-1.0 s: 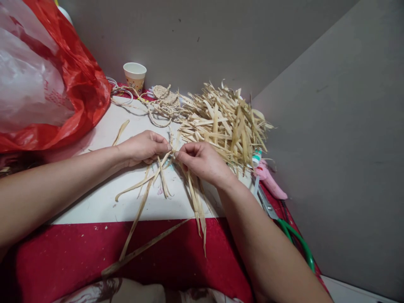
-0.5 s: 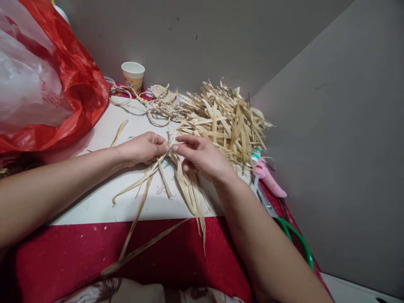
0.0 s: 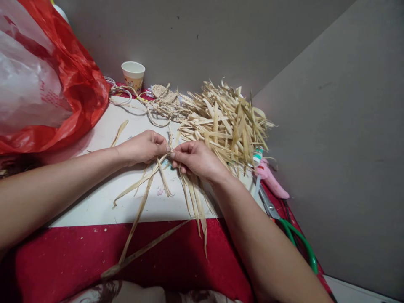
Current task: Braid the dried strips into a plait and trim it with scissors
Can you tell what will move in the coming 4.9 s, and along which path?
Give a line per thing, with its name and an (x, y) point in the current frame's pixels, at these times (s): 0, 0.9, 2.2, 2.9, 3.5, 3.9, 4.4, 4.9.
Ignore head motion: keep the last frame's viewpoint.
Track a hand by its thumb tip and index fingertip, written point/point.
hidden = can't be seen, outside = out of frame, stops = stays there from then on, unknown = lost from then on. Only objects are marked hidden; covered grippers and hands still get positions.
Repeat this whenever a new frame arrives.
left hand: (173, 153)/(167, 157) (166, 152)/(166, 157) (176, 165)/(172, 169) (170, 152)/(166, 155) (173, 152)/(169, 154) (172, 154)/(167, 157) (169, 154)/(165, 160) (172, 154)/(167, 155)

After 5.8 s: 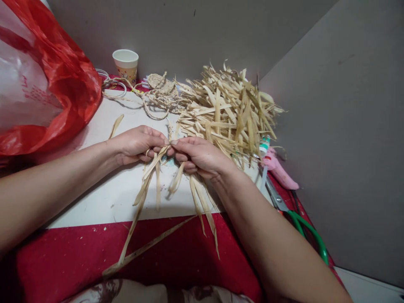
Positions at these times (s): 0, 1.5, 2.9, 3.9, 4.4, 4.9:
plait of dried strips: (169, 145) (175, 152) (170, 149) (168, 147) (169, 142) (164, 145)
left hand: (174, 147)/(167, 150) (177, 169)/(171, 176) (170, 150)/(162, 155) (174, 146)/(162, 152) (176, 147)/(167, 150) (170, 150)/(162, 156)
right hand: (168, 144)/(172, 153) (173, 147)/(178, 153) (171, 149)/(177, 159) (169, 156)/(167, 165) (173, 131)/(173, 143) (164, 136)/(171, 142)

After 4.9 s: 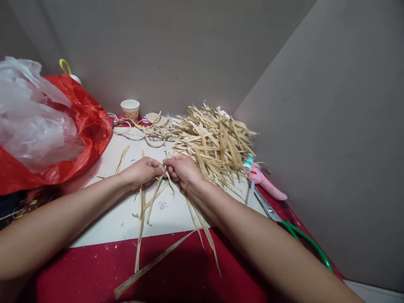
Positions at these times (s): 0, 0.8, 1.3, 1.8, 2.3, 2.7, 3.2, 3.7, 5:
tangled braided straw cord: (156, 135) (156, 135) (156, 135) (156, 135) (156, 135) (145, 136) (158, 131) (155, 129) (155, 129)
right hand: (164, 161)/(170, 166) (166, 155)/(167, 161) (164, 159)/(169, 161) (164, 156)/(169, 164) (168, 145)/(171, 154) (148, 147)/(148, 149) (154, 130)/(158, 132) (219, 114)/(221, 117) (204, 160)/(201, 145)

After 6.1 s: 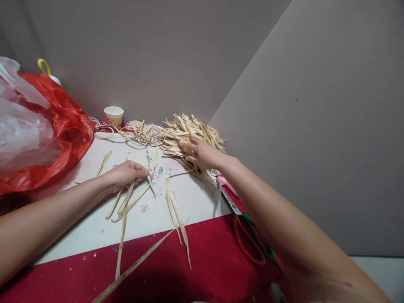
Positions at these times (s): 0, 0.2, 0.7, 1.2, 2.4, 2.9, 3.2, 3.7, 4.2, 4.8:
long dried strip: (134, 266) (134, 266) (134, 266) (134, 266) (169, 204) (168, 204) (176, 207) (188, 207) (182, 211) (181, 215)
tapered dried strip: (181, 227) (181, 227) (194, 223) (171, 196) hidden hidden hidden hidden hidden hidden
left hand: (153, 174)/(143, 180) (152, 175)/(143, 181) (151, 176)/(143, 181) (151, 176)/(143, 181) (150, 173)/(140, 175) (150, 167)/(146, 172) stops

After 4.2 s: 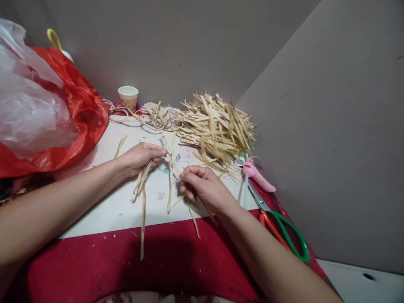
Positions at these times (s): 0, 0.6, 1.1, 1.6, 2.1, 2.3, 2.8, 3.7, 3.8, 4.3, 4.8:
long dried strip: (204, 202) (203, 206) (195, 205) (190, 206) (195, 201) (197, 198) (193, 196) (190, 194) (190, 194) (188, 193) (193, 198)
left hand: (169, 154)/(162, 159) (170, 155)/(161, 160) (168, 157)/(162, 160) (169, 156)/(162, 161) (170, 157)/(169, 161) (171, 159)/(173, 161) (170, 162)/(172, 165) (164, 166)/(159, 169) (161, 173)/(161, 169) (164, 191)/(163, 188) (169, 166)/(169, 168)
right hand: (180, 176)/(184, 186) (175, 181)/(180, 191) (166, 166)/(172, 166) (167, 165)/(166, 165) (167, 159)/(167, 165) (169, 157)/(168, 166) (166, 158)/(169, 167) (165, 162)/(175, 169) (166, 161)/(177, 167) (166, 162)/(172, 168) (168, 161)/(170, 168)

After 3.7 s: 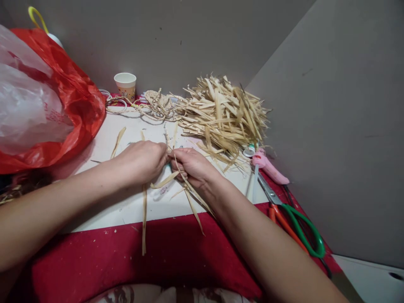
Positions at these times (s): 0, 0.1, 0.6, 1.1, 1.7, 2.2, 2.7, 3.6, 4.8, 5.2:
long dried strip: (193, 189) (193, 189) (190, 188) (196, 193) (195, 195) (195, 192) (207, 187) (131, 182) (124, 192) (126, 191)
left hand: (164, 159)/(160, 162) (161, 166)/(161, 163) (165, 185)/(164, 182) (170, 159)/(170, 161) (166, 156)/(163, 161) (168, 149)/(169, 151) (186, 152)/(181, 154) (166, 142)/(161, 140) (164, 154)/(157, 153) (166, 148)/(159, 150)
right hand: (166, 155)/(176, 162) (166, 154)/(179, 160) (166, 155)/(173, 162) (168, 153)/(170, 161) (167, 155)/(166, 162) (168, 154)/(171, 161) (166, 149)/(175, 159) (171, 152)/(170, 159) stops

